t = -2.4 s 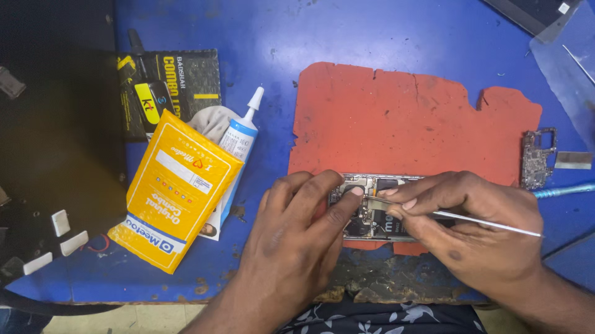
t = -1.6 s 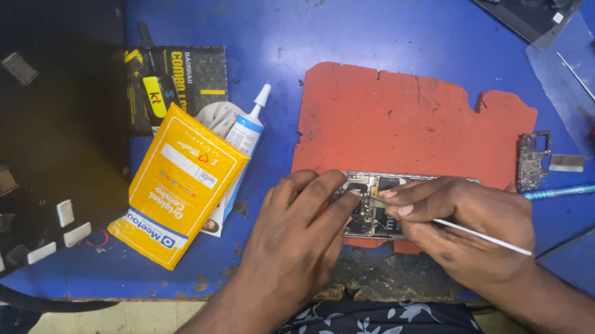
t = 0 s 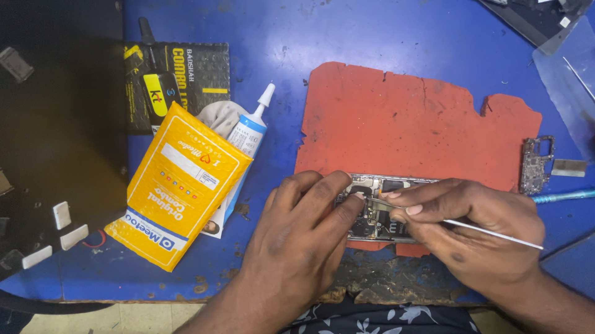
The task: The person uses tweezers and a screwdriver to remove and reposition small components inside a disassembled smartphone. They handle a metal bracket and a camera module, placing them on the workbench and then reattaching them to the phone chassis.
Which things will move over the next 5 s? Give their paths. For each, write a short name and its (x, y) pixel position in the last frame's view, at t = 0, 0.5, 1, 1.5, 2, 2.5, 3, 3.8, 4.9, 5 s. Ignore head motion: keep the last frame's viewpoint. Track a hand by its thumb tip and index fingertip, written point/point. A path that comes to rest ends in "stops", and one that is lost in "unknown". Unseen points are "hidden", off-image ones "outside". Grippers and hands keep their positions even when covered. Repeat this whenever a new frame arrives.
metal tweezers: (455, 223) (453, 223) (452, 222) (470, 218) (491, 217) (483, 220) (461, 229) stops
left hand: (340, 235)/(355, 199) (341, 237)/(356, 200) (338, 236)/(357, 198) (343, 236)/(364, 197) (356, 241)/(378, 199) (352, 241)/(377, 199) (345, 227)/(368, 198) (340, 229)/(354, 200) (349, 242)/(371, 204) (352, 242)/(372, 203)
right hand: (402, 216)/(416, 209) (402, 216)/(415, 210) (402, 215)/(414, 208) (414, 210)/(428, 206) (432, 205)/(449, 203) (425, 210)/(442, 206) (410, 218)/(423, 213) (403, 219)/(416, 216) (409, 215)/(424, 213) (408, 218)/(422, 213)

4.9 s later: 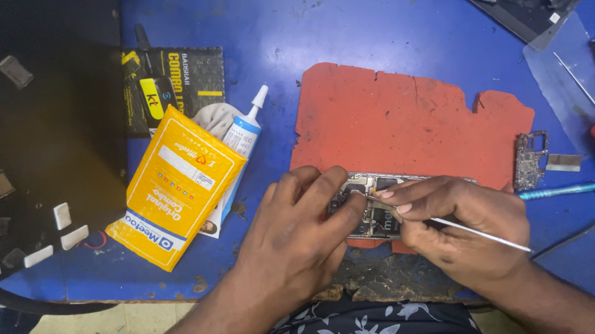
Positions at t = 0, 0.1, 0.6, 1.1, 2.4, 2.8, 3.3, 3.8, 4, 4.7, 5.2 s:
metal tweezers: (447, 223) (446, 222) (450, 224) (447, 226) (440, 229) (453, 225) (447, 232) (447, 229) (442, 231) (457, 243) (450, 241)
left hand: (340, 238)/(360, 200) (343, 238)/(361, 198) (345, 241)/(363, 203) (337, 229)/(349, 199) (342, 237)/(360, 200) (346, 237)/(363, 202) (347, 240)/(366, 200) (342, 229)/(354, 199) (338, 230)/(351, 198) (352, 260)/(364, 221) (357, 252)/(363, 215)
right hand: (399, 211)/(413, 208) (398, 213)/(411, 208) (402, 216)/(414, 212) (398, 215)/(411, 212) (391, 222)/(403, 214) (404, 211)/(416, 209) (399, 218)/(410, 216) (400, 218)/(411, 213) (398, 219)/(405, 214) (409, 231)/(422, 225) (399, 227)/(412, 220)

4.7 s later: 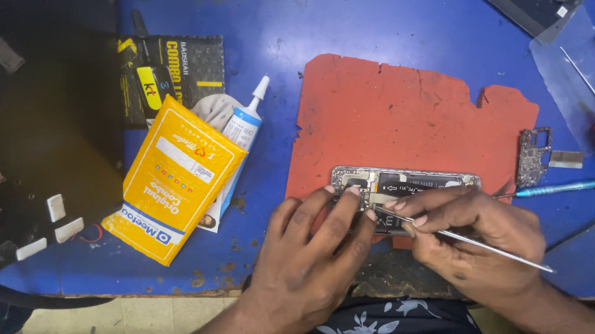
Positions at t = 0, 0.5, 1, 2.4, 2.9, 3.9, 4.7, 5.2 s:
metal tweezers: (462, 238) (455, 236) (457, 232) (471, 224) (463, 239) (459, 233) stops
left hand: (355, 255)/(368, 216) (360, 247)/(366, 209) (358, 245)/(367, 209) (359, 237)/(368, 191) (349, 229)/(356, 192) (361, 250)/(372, 217) (363, 250)/(377, 211) (361, 253)/(374, 208)
right hand: (413, 226)/(426, 220) (402, 222)/(417, 215) (408, 220)/(417, 212) (423, 213)/(437, 204) (410, 227)/(422, 216) (413, 223)/(422, 214) (413, 224)/(421, 212) (408, 222)/(418, 213)

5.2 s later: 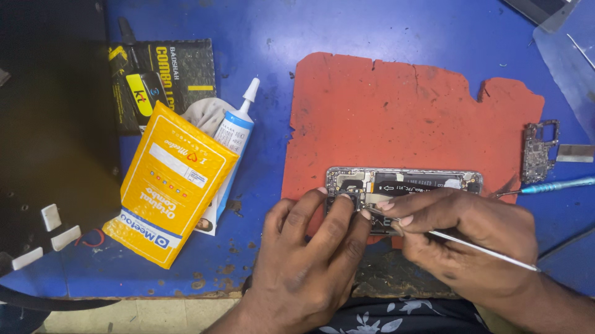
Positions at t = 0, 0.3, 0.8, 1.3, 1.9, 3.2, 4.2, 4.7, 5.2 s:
left hand: (353, 258)/(363, 212) (353, 255)/(362, 212) (351, 256)/(360, 216) (351, 254)/(359, 214) (349, 257)/(358, 217) (365, 213)/(364, 187) (345, 218)/(357, 195) (348, 264)/(358, 221) (346, 267)/(354, 224)
right hand: (401, 225)/(411, 216) (397, 224)/(408, 218) (399, 228)/(406, 220) (390, 231)/(402, 228) (394, 232)/(404, 227) (396, 241)/(406, 235) (404, 234)/(419, 231) (403, 229)/(416, 224) (400, 231)/(416, 224)

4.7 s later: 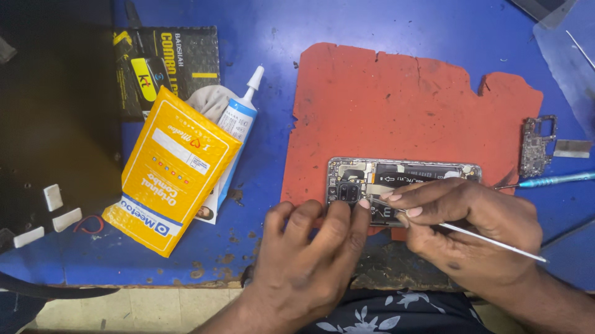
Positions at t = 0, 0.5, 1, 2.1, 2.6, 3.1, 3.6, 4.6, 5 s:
metal tweezers: (457, 229) (458, 233) (459, 234) outside outside outside outside (552, 51) (534, 64)
black motherboard cover bracket with foil flap: hidden hidden hidden outside outside outside (530, 44) (430, 86) (429, 87)
left hand: (350, 248)/(361, 205) (348, 251)/(357, 207) (311, 260)/(320, 216) (364, 260)/(375, 174) (374, 269)/(376, 180) (345, 245)/(346, 184) (473, 159)/outside (402, 103)/(417, 17) (403, 103)/(417, 19)
right hand: (405, 214)/(418, 209) (402, 216)/(418, 208) (405, 212)/(424, 207) outside outside outside (553, 22)/outside (477, 75)/(496, 46) (468, 76)/(485, 50)

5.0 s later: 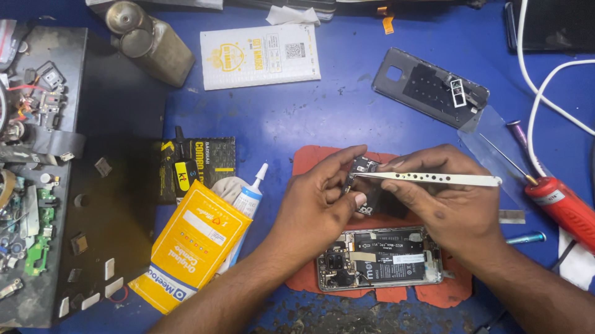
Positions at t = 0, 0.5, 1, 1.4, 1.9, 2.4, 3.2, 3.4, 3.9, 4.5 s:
metal tweezers: (428, 177) (427, 175) (425, 164) (425, 172) (424, 188) (423, 192) (516, 175) (546, 210) (392, 281) (407, 307)
black motherboard cover bracket with foil flap: (374, 187) (374, 189) (377, 192) (376, 190) (376, 191) (373, 191) (367, 187) (379, 200) (339, 212) (339, 212)
small camera module: hidden hidden hidden hidden hidden hidden (316, 191) (335, 218) (315, 300) (352, 304)
left hand: (359, 198)/(362, 147) (360, 199)/(364, 151) (360, 201)/(369, 156) (361, 198)/(365, 151) (361, 197)/(367, 152) (359, 200)/(367, 155) (293, 150)/(327, 142) (299, 185)/(341, 165) outside/(296, 264) outside/(302, 280)
right hand: (394, 182)/(401, 168) (394, 183)/(400, 169) (398, 177)/(400, 167) (396, 181)/(400, 167) (391, 192)/(397, 181) (390, 194)/(403, 186) (480, 172)/(467, 171) (489, 214)/(454, 205) (336, 290)/(337, 271) (363, 316)/(367, 306)

